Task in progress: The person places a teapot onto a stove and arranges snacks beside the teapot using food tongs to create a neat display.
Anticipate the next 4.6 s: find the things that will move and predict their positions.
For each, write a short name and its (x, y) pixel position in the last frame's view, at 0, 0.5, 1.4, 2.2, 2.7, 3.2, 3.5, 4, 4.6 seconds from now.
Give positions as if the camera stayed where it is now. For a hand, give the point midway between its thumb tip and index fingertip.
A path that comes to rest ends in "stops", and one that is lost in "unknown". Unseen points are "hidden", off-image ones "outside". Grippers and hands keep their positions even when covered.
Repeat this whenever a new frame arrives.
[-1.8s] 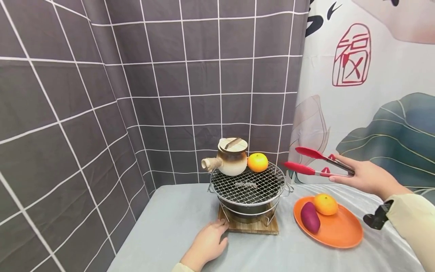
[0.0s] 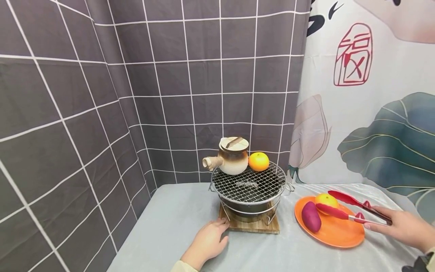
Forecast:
red-tipped food tongs: (359, 212) (359, 213) (356, 214) (356, 211) (357, 211) (357, 206) (355, 199) (350, 186) (341, 177)
orange: (326, 203) (327, 204) (328, 204) (328, 202) (329, 203) (329, 197) (327, 192) (321, 181) (313, 172)
right hand: (375, 218) (375, 222) (370, 221) (372, 218) (372, 218) (373, 211) (372, 204) (366, 190) (358, 181)

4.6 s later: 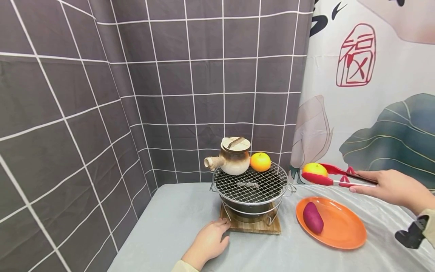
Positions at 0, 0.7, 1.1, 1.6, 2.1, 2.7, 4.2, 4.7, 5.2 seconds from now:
red-tipped food tongs: (343, 178) (329, 169) (322, 169) (311, 171) (301, 175) (298, 177) (301, 174) (306, 171) (316, 169)
orange: (315, 173) (301, 166) (293, 167) (282, 170) (273, 174) stops
right hand: (360, 182) (345, 173) (336, 173) (324, 174) (314, 178) (311, 180) (314, 177) (319, 172) (330, 172)

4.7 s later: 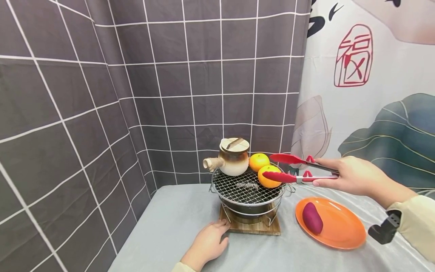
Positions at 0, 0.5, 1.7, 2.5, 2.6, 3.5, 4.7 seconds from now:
red-tipped food tongs: (304, 171) (315, 169) (340, 204) (346, 224) (346, 225) (345, 230) (348, 194)
purple sweet potato: (312, 218) (312, 218) (312, 218) (312, 218) (312, 218) (316, 217) (315, 181)
right hand: (318, 173) (329, 172) (357, 208) (362, 229) (362, 230) (361, 238) (364, 198)

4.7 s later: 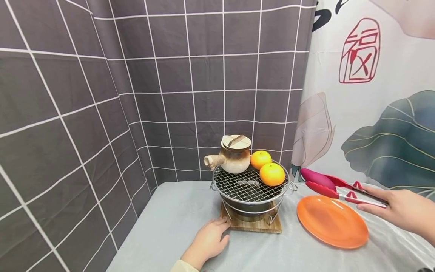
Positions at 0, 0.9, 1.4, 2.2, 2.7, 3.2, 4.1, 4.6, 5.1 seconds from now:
red-tipped food tongs: (351, 193) (338, 170) (332, 166) (307, 171) (284, 179) (269, 186) (264, 188) (264, 188) (264, 184)
purple sweet potato: (318, 181) (305, 159) (298, 155) (273, 160) (251, 171) (240, 178) (237, 181) stops
right hand: (368, 197) (353, 173) (347, 169) (320, 173) (296, 182) (279, 188) (274, 190) (273, 189) (274, 185)

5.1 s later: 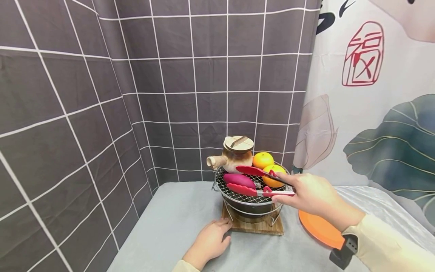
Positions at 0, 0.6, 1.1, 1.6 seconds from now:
red-tipped food tongs: (266, 185) (279, 171) (312, 162) (352, 171)
right hand: (276, 186) (295, 175) (327, 168) (368, 176)

